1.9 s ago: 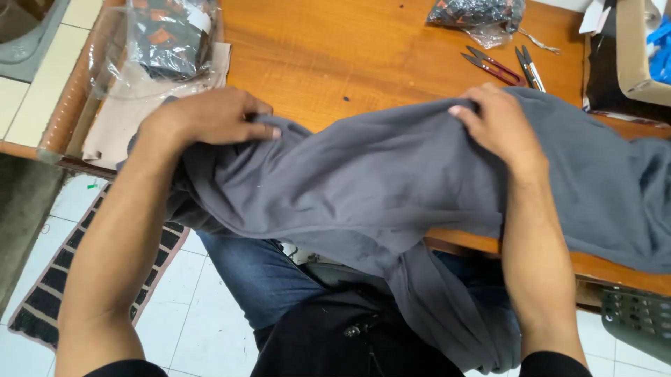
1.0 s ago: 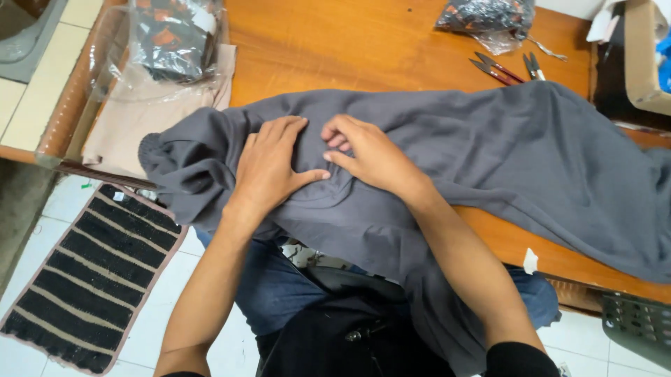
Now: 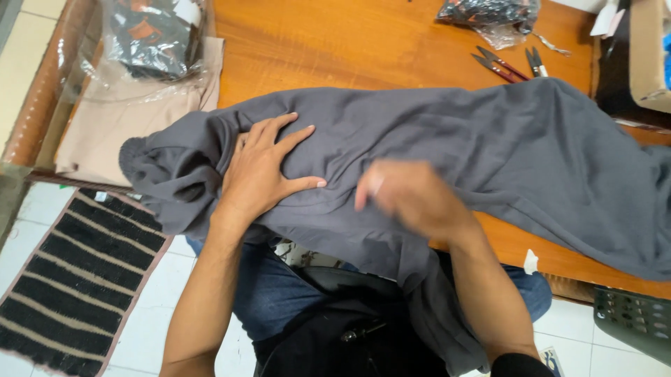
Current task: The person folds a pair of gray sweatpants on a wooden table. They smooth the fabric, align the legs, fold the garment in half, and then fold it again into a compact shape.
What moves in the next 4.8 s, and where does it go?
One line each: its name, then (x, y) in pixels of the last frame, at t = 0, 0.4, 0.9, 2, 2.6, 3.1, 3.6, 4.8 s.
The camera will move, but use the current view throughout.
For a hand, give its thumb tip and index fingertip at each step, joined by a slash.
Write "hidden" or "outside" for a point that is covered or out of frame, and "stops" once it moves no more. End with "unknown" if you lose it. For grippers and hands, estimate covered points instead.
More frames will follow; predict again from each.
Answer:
gray sweatpants: (393, 157) (402, 169) (432, 176) (424, 169) (377, 180) (365, 209) (406, 185) (408, 186)
left hand: (322, 187)/(313, 130) (316, 196)/(314, 177) (355, 184)/(355, 133) (415, 253)/(416, 238) (230, 248)/(200, 228) (101, 263)/(104, 257) (89, 47)/(90, 57) (240, 48)/(242, 60)
right hand: (370, 184)/(372, 208) (428, 211)/(428, 177) (579, 89)/(577, 80) (665, 183)/outside (420, 328)/(434, 288) (580, 331)/(564, 315) (638, 173)/outside (438, 248)/(436, 243)

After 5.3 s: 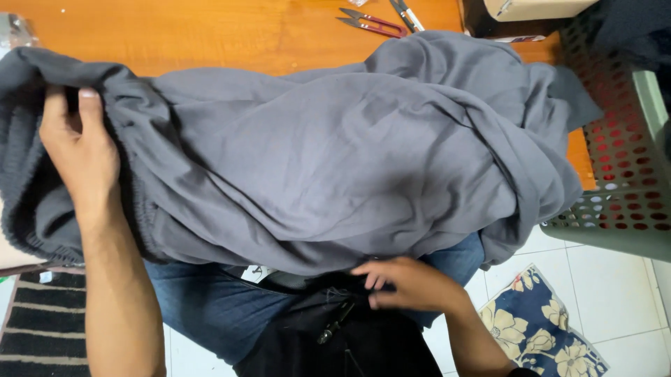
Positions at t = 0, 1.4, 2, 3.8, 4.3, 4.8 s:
gray sweatpants: (304, 168) (312, 169) (314, 165) (247, 110) (285, 119) (291, 96)
left hand: (85, 92)/(75, 62) (154, 119)/(144, 130) (222, 252)/(250, 209) unknown
right hand: (372, 304)/(353, 276) (404, 106)/(401, 107) (325, 274)/(328, 263) (606, 198)/(600, 195) (662, 63)/(661, 59) (502, 127)/(496, 111)

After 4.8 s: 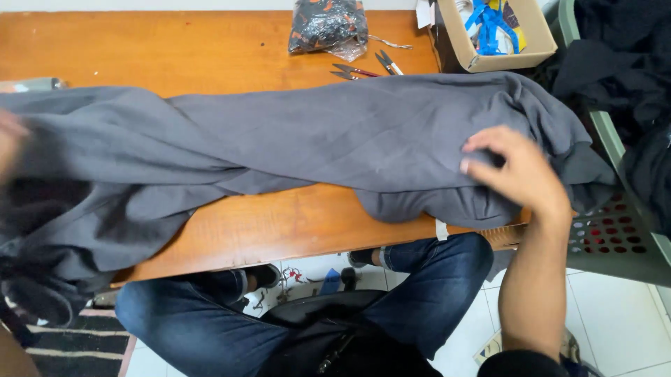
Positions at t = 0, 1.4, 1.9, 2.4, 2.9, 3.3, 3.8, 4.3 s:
gray sweatpants: (288, 141) (317, 176) (281, 164) (234, 182) (288, 175) (305, 166) (297, 177) (215, 180)
clear plastic bag of stacked dark and orange tags: (29, 85) (29, 85) (29, 85) (29, 85) (27, 120) (38, 59) outside outside
left hand: (71, 156)/(75, 167) (258, 228)/(259, 217) (71, 276)/outside (176, 275)/(163, 254) (34, 183)/outside (25, 90)/outside (210, 246)/(127, 207) outside
right hand: (475, 163)/(469, 149) (391, 167)/(386, 165) (264, 254)/(253, 199) (199, 220)/(194, 203) (206, 220)/(212, 209) (210, 216)/(209, 196) (187, 243)/(184, 191) (239, 147)/(249, 150)

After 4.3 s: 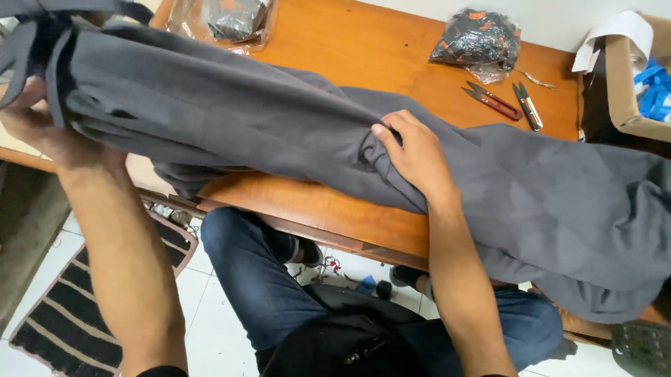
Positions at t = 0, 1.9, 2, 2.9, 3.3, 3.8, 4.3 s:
gray sweatpants: (356, 147) (414, 164) (407, 165) (422, 150) (419, 151) (460, 156) (465, 151)
right hand: (378, 127)/(382, 133) (644, 222)/(648, 197) (606, 254)/(627, 215) (545, 213)/(564, 184) (611, 223)/(639, 205) (571, 237)/(583, 214) (635, 219)/(637, 217)

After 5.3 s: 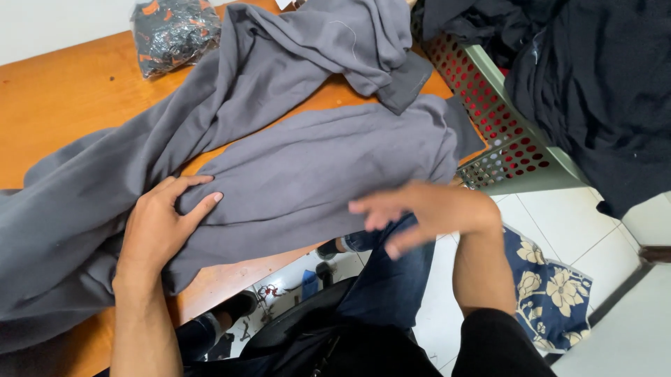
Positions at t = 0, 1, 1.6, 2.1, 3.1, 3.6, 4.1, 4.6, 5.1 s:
gray sweatpants: (220, 168) (220, 168) (233, 173) (241, 163) (249, 155) stops
left hand: (216, 198)/(211, 181) (215, 197)/(211, 180) (362, 88)/(369, 61) (357, 78)/(364, 80) (368, 87)/(361, 83) (360, 76)/(361, 82) (360, 89)/(354, 98) (377, 79)/(378, 66) (374, 74)/(376, 75)
right hand: (392, 255)/(351, 208) (381, 180)/(384, 181) (378, 90)/(376, 66) (381, 86)/(379, 77) (388, 109)/(390, 98) (379, 97)/(378, 94) (378, 79)/(388, 64) (388, 65)/(380, 67) (387, 73)/(381, 79)

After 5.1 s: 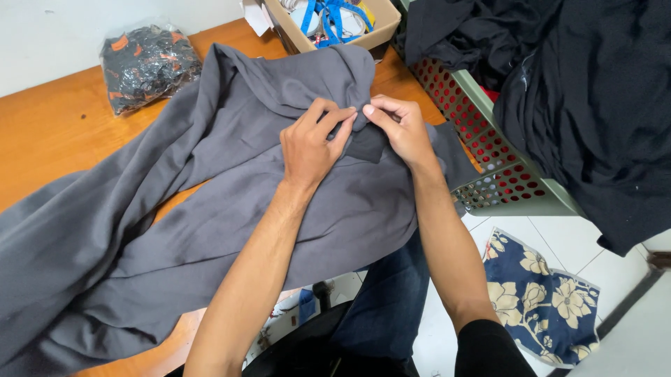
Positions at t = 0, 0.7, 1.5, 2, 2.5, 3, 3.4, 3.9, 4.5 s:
gray sweatpants: (220, 199) (222, 200) (198, 215) (166, 246) (167, 245) (171, 240) (166, 245) (169, 237) (169, 243)
left hand: (349, 114)/(352, 116) (343, 112)/(345, 115) (270, 76)/(284, 67) (324, 248)/(305, 226) (331, 242)/(329, 236) outside (342, 260)/(337, 265) (345, 260)/(342, 261) (341, 278)/(337, 279)
right hand: (366, 109)/(360, 115) (348, 124)/(359, 108) (362, 147)/(362, 126) (346, 211)/(355, 206) (359, 213)/(358, 210) (358, 219)/(359, 218) (364, 211)/(361, 210) (359, 211)/(359, 210) (351, 210)/(349, 209)

